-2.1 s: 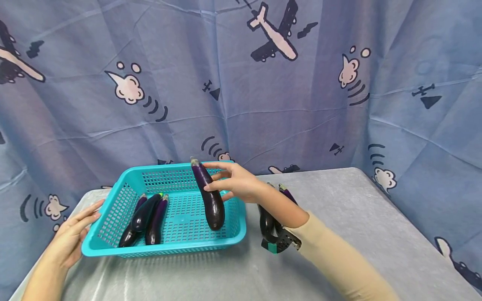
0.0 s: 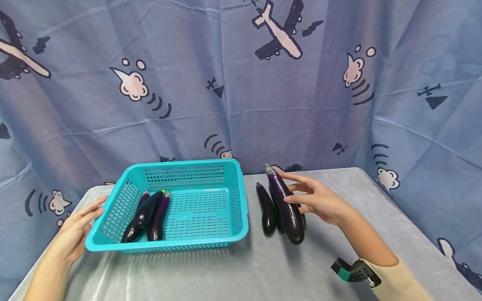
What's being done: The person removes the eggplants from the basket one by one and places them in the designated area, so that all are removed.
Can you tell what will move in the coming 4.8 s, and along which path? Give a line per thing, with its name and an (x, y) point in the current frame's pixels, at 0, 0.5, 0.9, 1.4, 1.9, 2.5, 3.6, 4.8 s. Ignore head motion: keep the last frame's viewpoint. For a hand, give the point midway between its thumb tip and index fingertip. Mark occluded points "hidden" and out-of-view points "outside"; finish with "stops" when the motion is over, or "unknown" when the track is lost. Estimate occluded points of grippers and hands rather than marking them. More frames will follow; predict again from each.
long dark purple eggplant: (286, 206) (298, 202) (304, 198) (307, 198) (310, 200) (311, 206) stops
right hand: (289, 185) (302, 183) (309, 181) (313, 182) (316, 186) (315, 193) (313, 194) (316, 186)

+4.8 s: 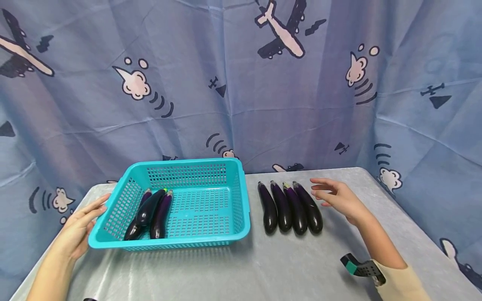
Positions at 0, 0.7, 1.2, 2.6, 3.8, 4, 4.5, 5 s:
right hand: (318, 185) (309, 182) (292, 177) (225, 164) (190, 174) (187, 177) (178, 190) (170, 203)

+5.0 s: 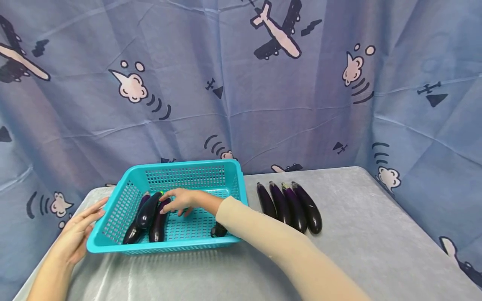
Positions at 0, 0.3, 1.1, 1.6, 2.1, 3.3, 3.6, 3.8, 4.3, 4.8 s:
purple eggplant with pale stem: (160, 220) (162, 220) (170, 219) (175, 218) (183, 217) (176, 209) (178, 205) (178, 201) (178, 197) (181, 196)
right hand: (169, 205) (171, 207) (176, 208) (174, 207) (177, 209) (177, 198) (179, 194) (180, 190) (178, 186) (181, 183)

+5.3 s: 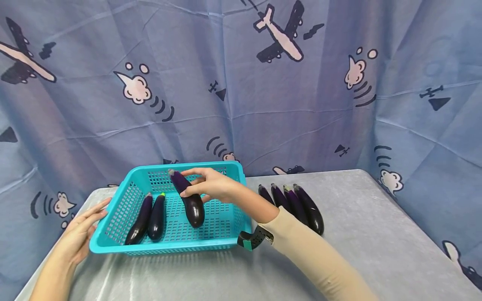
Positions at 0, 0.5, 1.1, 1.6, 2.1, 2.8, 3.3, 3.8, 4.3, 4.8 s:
purple eggplant with pale stem: (189, 199) (203, 200) (222, 205) (239, 204) (258, 204) (283, 215) (300, 218) (310, 218) (316, 211) (322, 205)
right hand: (189, 184) (202, 184) (222, 186) (241, 186) (259, 186) (283, 195) (300, 199) (311, 199) (318, 193) (324, 189)

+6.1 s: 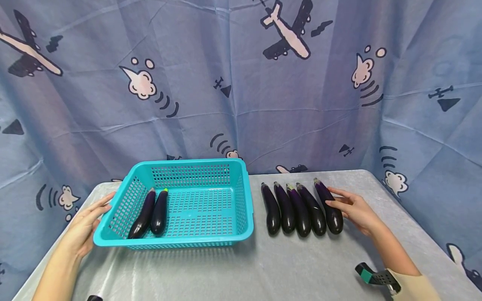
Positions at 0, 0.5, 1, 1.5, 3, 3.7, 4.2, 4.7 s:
right hand: (334, 195) (333, 197) (332, 198) (333, 199) (335, 190) (312, 177) (291, 173) (271, 167)

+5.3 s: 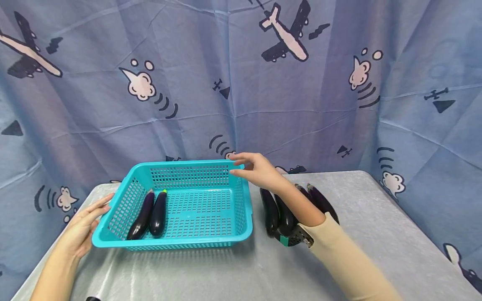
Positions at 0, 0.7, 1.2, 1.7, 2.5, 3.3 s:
dark eggplant with bright green stem: (158, 213) (158, 213) (158, 213) (158, 213) (161, 219) (175, 210)
right hand: (238, 165) (198, 172) (181, 180) (165, 191) (165, 209) (172, 203)

